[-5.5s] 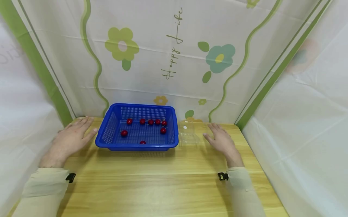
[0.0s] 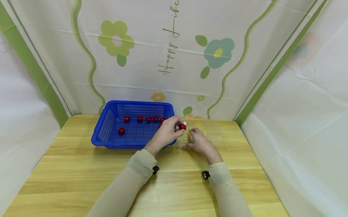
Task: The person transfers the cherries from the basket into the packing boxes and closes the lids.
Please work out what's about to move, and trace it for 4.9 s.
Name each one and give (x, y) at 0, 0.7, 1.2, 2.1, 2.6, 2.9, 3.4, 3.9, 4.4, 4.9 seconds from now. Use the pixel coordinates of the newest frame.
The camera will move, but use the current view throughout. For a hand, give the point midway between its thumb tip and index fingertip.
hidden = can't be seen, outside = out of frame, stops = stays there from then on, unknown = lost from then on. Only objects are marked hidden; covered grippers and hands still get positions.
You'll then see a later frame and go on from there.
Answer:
blue plastic basket: (136, 125) (136, 124) (129, 125) stops
red cherry: (182, 127) (188, 128) (183, 130) (189, 136) stops
left hand: (184, 129) (190, 130) (184, 131) (186, 131) (175, 125) (166, 123) (149, 123) (135, 125) (123, 127) (118, 133)

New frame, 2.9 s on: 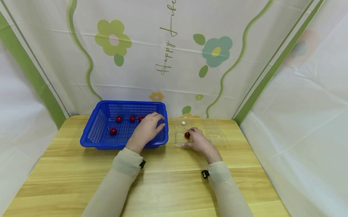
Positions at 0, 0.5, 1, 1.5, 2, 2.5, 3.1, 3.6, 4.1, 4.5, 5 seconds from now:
red cherry: (113, 131) (113, 131) (114, 131) (115, 131) (116, 131) (118, 131) (127, 129) (138, 128) (148, 128) (156, 127) (163, 126)
left hand: (164, 123) (147, 123) (133, 125) (121, 127) (116, 133) (118, 135) (128, 132) (139, 131) (149, 130) (157, 129) (164, 126)

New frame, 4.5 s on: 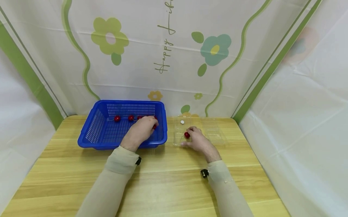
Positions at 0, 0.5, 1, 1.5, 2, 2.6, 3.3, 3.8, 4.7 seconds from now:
red cherry: (154, 127) (162, 126) (170, 128) hidden hidden hidden (182, 141) stops
left hand: (155, 128) (162, 126) (171, 129) (180, 135) (185, 140) (185, 140) (183, 130) (171, 123) (147, 117)

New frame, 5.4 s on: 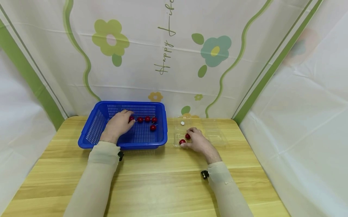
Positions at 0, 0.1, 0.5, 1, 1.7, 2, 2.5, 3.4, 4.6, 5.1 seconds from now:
red cherry: (118, 119) (118, 119) (118, 119) (118, 119) (118, 119) (118, 119) (117, 118) (121, 126) (134, 123) (146, 124)
left hand: (132, 117) (131, 118) (124, 119) (121, 122) (122, 125) (121, 125) (121, 123) (119, 129) (135, 125) (147, 125)

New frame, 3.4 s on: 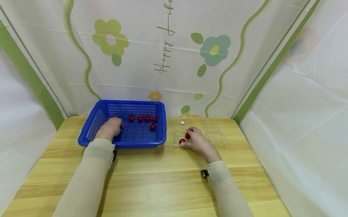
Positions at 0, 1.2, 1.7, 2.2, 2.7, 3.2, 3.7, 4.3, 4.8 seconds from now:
red cherry: (121, 125) (134, 123) (146, 123) (156, 125) (161, 127) (171, 130) hidden hidden hidden
left hand: (119, 129) (135, 124) (147, 124) (158, 126) (163, 128) (172, 131) (180, 138) (183, 143) (182, 143)

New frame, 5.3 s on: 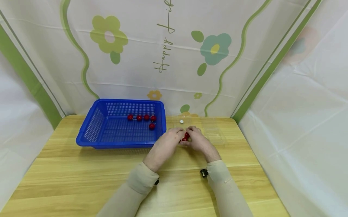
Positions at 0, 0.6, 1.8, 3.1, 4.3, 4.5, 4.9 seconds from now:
red cherry: (152, 126) hidden hidden (153, 128) (156, 124) (157, 123) (161, 123)
left hand: (182, 136) (168, 126) (155, 126) (153, 133) (157, 125) (158, 124) (162, 123)

